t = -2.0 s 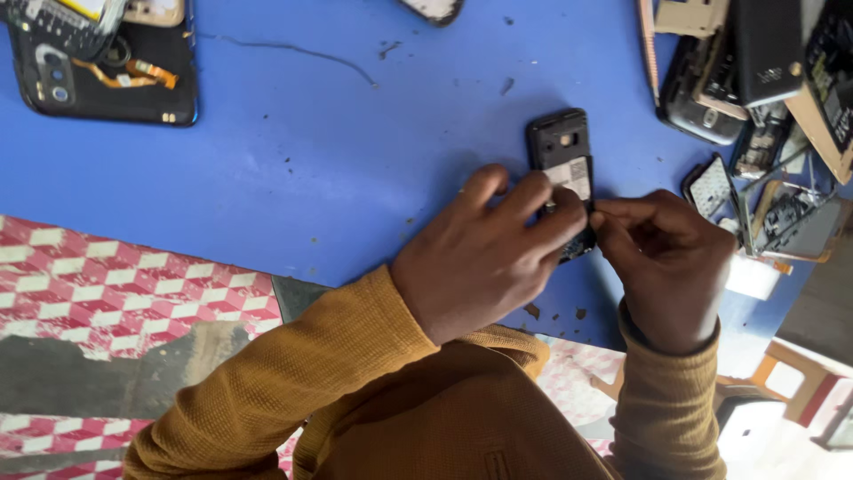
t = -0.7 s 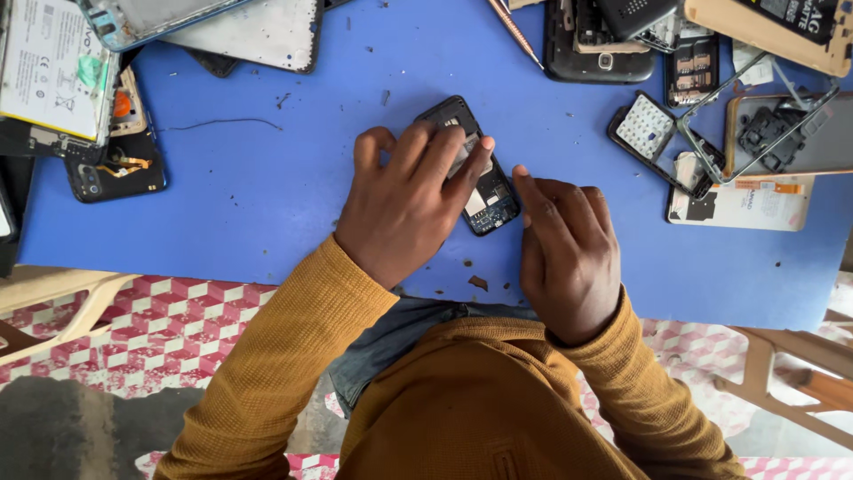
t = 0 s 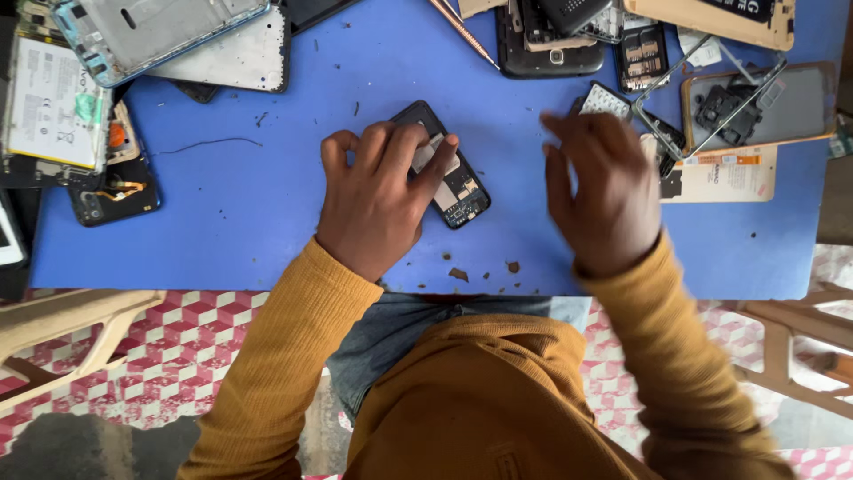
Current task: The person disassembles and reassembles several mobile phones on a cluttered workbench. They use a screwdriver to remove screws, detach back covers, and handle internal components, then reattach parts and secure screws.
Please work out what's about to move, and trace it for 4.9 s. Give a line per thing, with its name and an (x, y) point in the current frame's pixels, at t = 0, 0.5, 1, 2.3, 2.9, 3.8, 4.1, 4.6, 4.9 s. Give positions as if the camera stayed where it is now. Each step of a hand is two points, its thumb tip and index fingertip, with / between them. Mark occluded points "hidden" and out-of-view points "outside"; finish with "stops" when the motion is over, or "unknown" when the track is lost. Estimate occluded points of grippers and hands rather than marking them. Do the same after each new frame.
copper-coloured precision screwdriver: (461, 28) (461, 28) hidden (573, 138) (521, 138) stops
left hand: (420, 171)/(451, 141) (457, 234)/(454, 196) (461, 239)/(449, 199) (462, 233)/(453, 199) (463, 234)/(452, 205) (485, 197)/(456, 150) stops
right hand: (554, 144)/(542, 118) (531, 96)/(532, 94) (505, 26)/(503, 31) (568, 131)/(586, 130) (524, 134)/(543, 134) (526, 133)/(543, 128) stops

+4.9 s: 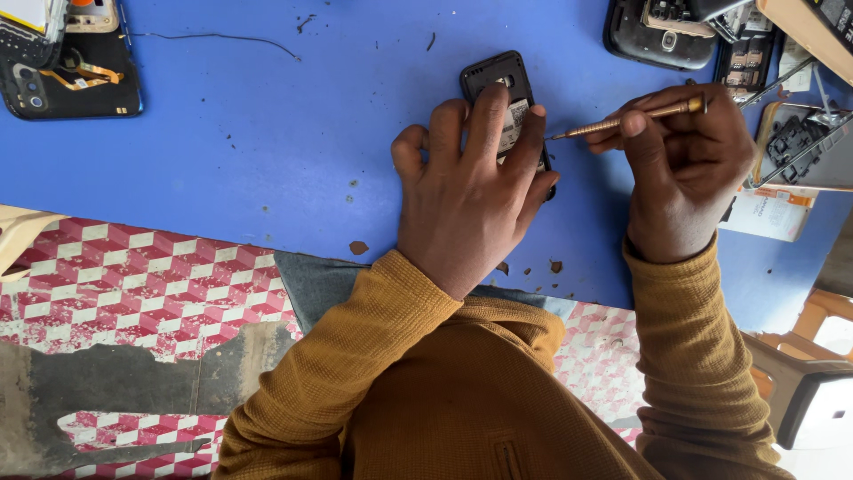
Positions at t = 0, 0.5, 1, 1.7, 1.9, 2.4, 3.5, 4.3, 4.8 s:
copper-coloured precision screwdriver: (628, 120) (617, 135) (576, 131) (592, 129) (594, 135) (542, 180) (663, 107) (604, 134) (605, 130)
left hand: (551, 174)/(536, 117) (546, 174)/(531, 114) (539, 175)/(527, 113) (540, 173)/(525, 114) (541, 176)/(526, 115) (533, 188)/(531, 122) (545, 177)/(529, 116) (538, 175)/(523, 114) (538, 175)/(524, 111)
right hand: (633, 108)/(645, 110) (610, 122)/(629, 119) (546, 133)/(575, 135) (596, 123)/(620, 104) (576, 139)/(617, 116) (567, 139)/(550, 133) (670, 89)/(692, 83) (597, 121)/(624, 114) (597, 116)/(627, 106)

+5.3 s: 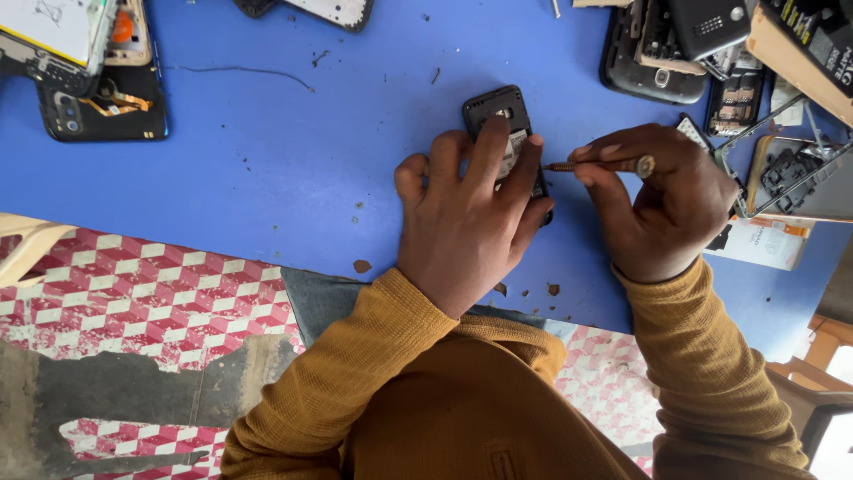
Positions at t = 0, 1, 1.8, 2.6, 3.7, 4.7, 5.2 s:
black keypad phone: (508, 157) (515, 162) (515, 171) (508, 164) (513, 174) (505, 160) (503, 167)
copper-coloured precision screwdriver: (601, 167) (596, 155) (560, 169) (581, 159) (575, 166) (589, 167) outside
left hand: (543, 201)/(530, 144) (551, 176)/(554, 163) (558, 191)/(558, 166) (565, 184)/(559, 180) (559, 179)/(577, 81) (451, 181)/(506, 130) (510, 202)/(513, 134)
right hand: (585, 153)/(620, 150) (555, 174)/(586, 125) (556, 179)/(574, 165) (560, 176)/(578, 162) (542, 179)/(571, 162) (552, 179)/(561, 160) outside

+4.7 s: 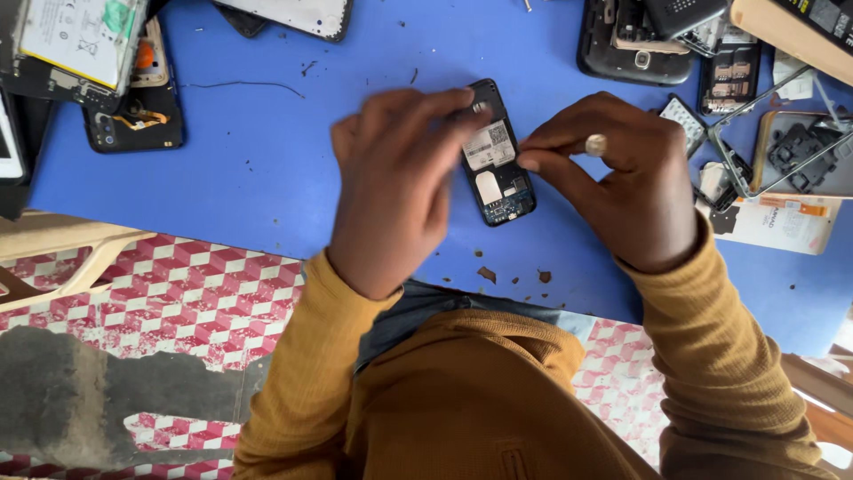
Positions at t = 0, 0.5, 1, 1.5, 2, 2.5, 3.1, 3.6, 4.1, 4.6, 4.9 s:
copper-coloured precision screwdriver: (566, 149) outside (646, 235) (629, 200) (684, 160) (660, 171) stops
teal keypad phone with open black back: (730, 73) (730, 73) (730, 73) (730, 73) (730, 73) (730, 73) (730, 73) (746, 56) (777, 46) (703, 50) (641, 102)
left hand: (435, 174)/(476, 121) (496, 190)/(490, 125) (516, 183)/(499, 96) (483, 165)/(483, 91) (485, 164)/(487, 96) (517, 182)/(485, 90) (513, 176)/(486, 93) (501, 181)/(484, 96) (500, 180)/(480, 96) (494, 177)/(482, 98) (503, 171)/(500, 88)
right hand: (524, 162)/(529, 143) outside (646, 247)/(655, 221) (652, 244)/(619, 200) (723, 195)/(721, 171) (579, 234)/(598, 195) (718, 72)/(807, 60) (727, 76)/(776, 51) (821, 59)/(841, 34) (749, 48)/(712, 10) (655, 140)/(652, 54)

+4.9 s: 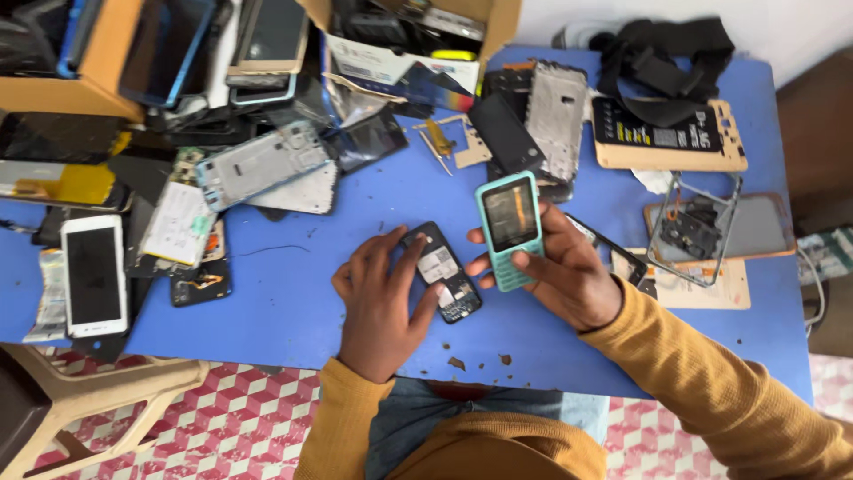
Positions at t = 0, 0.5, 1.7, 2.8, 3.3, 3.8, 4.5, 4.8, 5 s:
black keypad phone: (441, 272) (441, 272) (439, 273) (495, 221) (449, 207) (425, 195) (439, 213) stops
teal keypad phone with open black back: (513, 231) (526, 239) (351, 211) (438, 261) stops
black phone back cover: (505, 135) (505, 135) (505, 135) (505, 135) (505, 135) (527, 117) (462, 208) (444, 214) (441, 226)
left hand: (438, 289)/(420, 239) (447, 284)/(427, 234) (297, 181)/(345, 132) (421, 178)/(407, 197) (465, 200)/(463, 167) (384, 176)/(442, 156) (420, 189)/(471, 189) (415, 188)/(461, 186) (409, 181)/(452, 187)
right hand: (517, 254)/(501, 206) (523, 259)/(518, 222) (453, 321)/(455, 268) (509, 254)/(482, 242) (507, 227)/(499, 215) (568, 134)/(549, 120) (470, 186)/(475, 158) (456, 210)/(463, 162) (449, 224)/(450, 175)

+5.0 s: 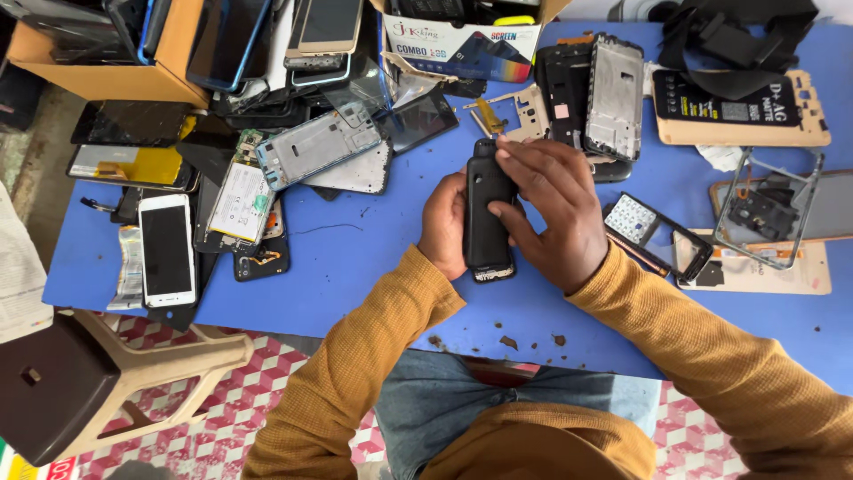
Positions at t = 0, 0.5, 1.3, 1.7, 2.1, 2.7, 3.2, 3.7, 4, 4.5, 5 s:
black keypad phone: (486, 201) (487, 195) (474, 188) (492, 183) (524, 167) (495, 189) (487, 177) (504, 140) (514, 148) (499, 159) (272, 164)
black phone back cover: (490, 211) (484, 196) (469, 189) (485, 183) hidden hidden hidden hidden hidden hidden hidden
left hand: (460, 166)/(503, 172) (468, 159)/(504, 157) (493, 168)/(504, 142) (497, 184)/(488, 153) (484, 174)/(492, 126) (472, 163)/(500, 154) (449, 141)/(464, 135) (452, 145)/(450, 144) (477, 161)/(470, 143) (465, 171)/(452, 151) (275, 209)/(240, 175)
right hand: (500, 206)/(503, 155) (478, 263)/(492, 175) (489, 231)/(490, 231) (500, 226)/(502, 219) (509, 199)/(500, 180) (517, 211)/(482, 195) (511, 225)/(514, 168) (559, 159)/(563, 130) (539, 172)/(565, 120) (538, 173)/(556, 138) (481, 232)/(473, 205)

